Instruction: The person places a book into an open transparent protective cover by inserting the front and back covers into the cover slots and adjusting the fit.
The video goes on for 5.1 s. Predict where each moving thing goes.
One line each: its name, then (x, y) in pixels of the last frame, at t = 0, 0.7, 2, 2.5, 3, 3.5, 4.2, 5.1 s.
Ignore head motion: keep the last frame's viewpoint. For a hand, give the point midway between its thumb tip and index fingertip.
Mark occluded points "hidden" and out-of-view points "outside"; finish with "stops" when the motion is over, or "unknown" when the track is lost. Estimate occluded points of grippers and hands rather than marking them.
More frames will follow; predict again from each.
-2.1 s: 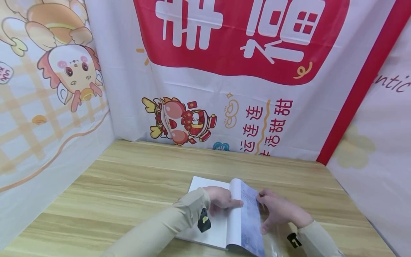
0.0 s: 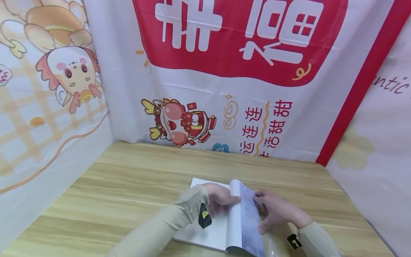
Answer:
right hand: (251, 211) (250, 210) (259, 216) stops

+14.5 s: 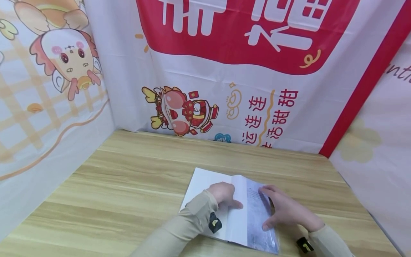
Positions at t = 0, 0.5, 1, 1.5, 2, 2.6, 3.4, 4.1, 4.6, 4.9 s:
right hand: (257, 205) (256, 206) (255, 206) (256, 206) (263, 186) (269, 189) (268, 191) (266, 194) stops

